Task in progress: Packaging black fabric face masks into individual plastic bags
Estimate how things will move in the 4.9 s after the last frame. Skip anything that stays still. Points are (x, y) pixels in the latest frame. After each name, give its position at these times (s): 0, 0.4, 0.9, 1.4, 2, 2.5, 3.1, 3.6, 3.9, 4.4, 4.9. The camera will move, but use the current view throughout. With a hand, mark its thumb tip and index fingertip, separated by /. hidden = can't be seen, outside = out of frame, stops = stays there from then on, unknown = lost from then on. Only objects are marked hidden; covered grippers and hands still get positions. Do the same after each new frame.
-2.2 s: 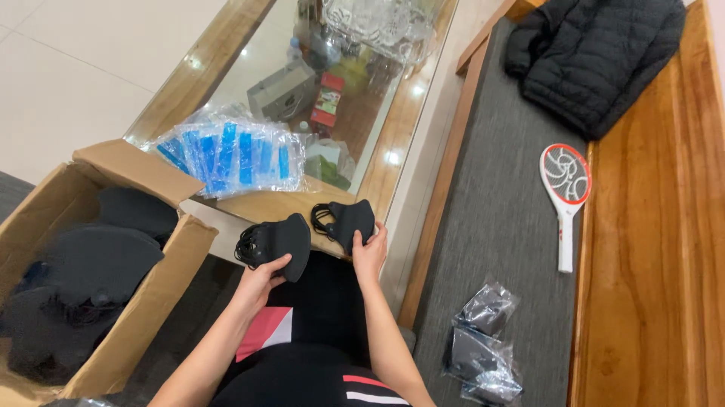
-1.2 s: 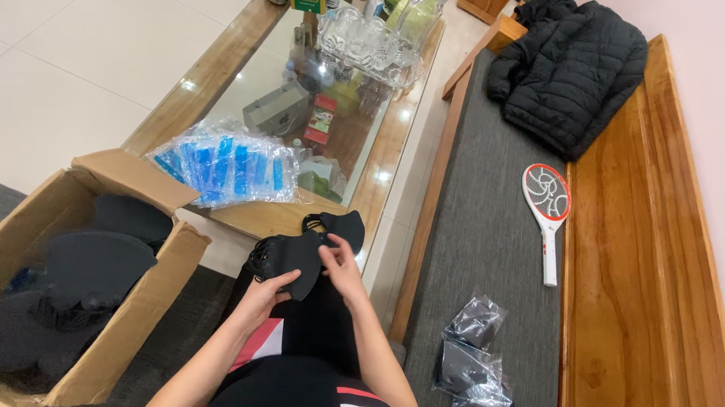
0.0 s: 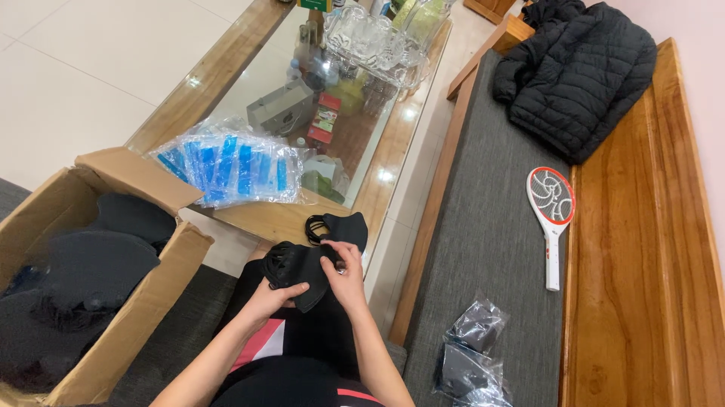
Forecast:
stack of black face masks: (294, 274) (291, 275) (276, 261) (281, 262) (268, 257) (275, 255) (289, 256) (302, 265) (297, 272) (296, 274) (280, 258)
black fabric face mask: (306, 268) (303, 268) (296, 250) (304, 249) (344, 233) (345, 234) (347, 230) stops
black fabric face mask: hidden hidden hidden hidden hidden hidden hidden hidden (309, 264) (306, 264) (299, 245)
left hand: (315, 285)/(295, 268) (314, 283)/(294, 265) (303, 270)/(280, 260) (308, 273)/(289, 258) (286, 266)/(267, 255) (293, 265)/(275, 255) (302, 266)/(286, 254) (315, 278)/(294, 262) (313, 281)/(295, 267) (315, 282)/(295, 267) (306, 267)/(284, 256)
right hand: (320, 258)/(324, 241) (319, 257)/(319, 253) (304, 273)/(305, 264) (321, 263)/(321, 256) (356, 245)/(355, 244) (358, 245)/(363, 244) (344, 245)/(347, 244) (317, 265)/(332, 234) (326, 256)/(329, 242) (325, 256)/(325, 251) (306, 270)/(304, 262)

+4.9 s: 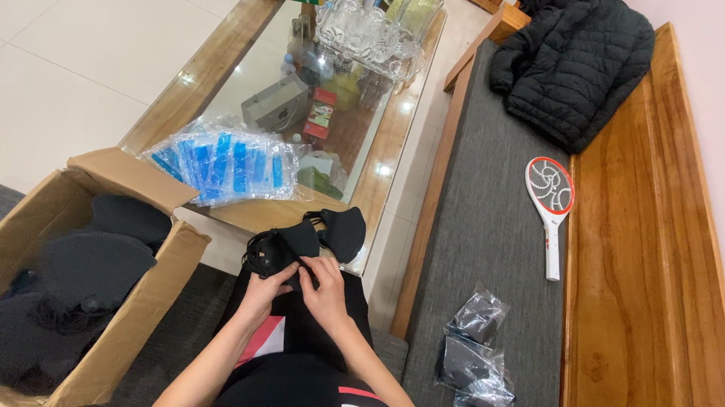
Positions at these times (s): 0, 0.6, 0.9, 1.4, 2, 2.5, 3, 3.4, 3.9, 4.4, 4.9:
stack of black face masks: (276, 256) (270, 252) (257, 251) (266, 252) (283, 252) (299, 262) (298, 271) (294, 268) (284, 251) (283, 255) (271, 255)
black fabric face mask: (294, 242) (325, 229) (343, 226) (343, 230) (342, 229) (348, 227) stops
black fabric face mask: hidden hidden hidden hidden hidden hidden (306, 262) (306, 256) (300, 241) (300, 246) (330, 227)
left hand: (303, 264)/(281, 253) (289, 262)/(267, 251) (277, 258)/(253, 252) (286, 262)/(263, 254) (293, 266)/(286, 248) (306, 277)/(301, 260) (308, 281)/(302, 268) (306, 277)/(300, 264) (310, 264)/(293, 252) (309, 266)/(287, 252) (289, 261)/(270, 253)
right hand: (302, 267)/(299, 259) (337, 244)/(338, 242) (351, 242)/(351, 240) (353, 244)/(363, 241) (354, 242)/(356, 236) (317, 259)/(327, 233) (329, 252)/(329, 249) (323, 256)/(325, 254) (315, 264)/(315, 260) (317, 263)/(316, 259) (339, 248)/(341, 245)

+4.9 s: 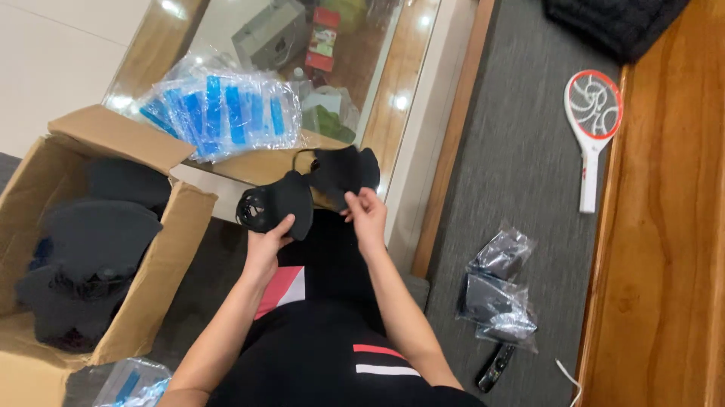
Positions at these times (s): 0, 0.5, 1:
black fabric face mask: (338, 173) (355, 174) (355, 175)
right hand: (349, 195)/(352, 191) (367, 189)/(376, 183) (364, 193)/(379, 178)

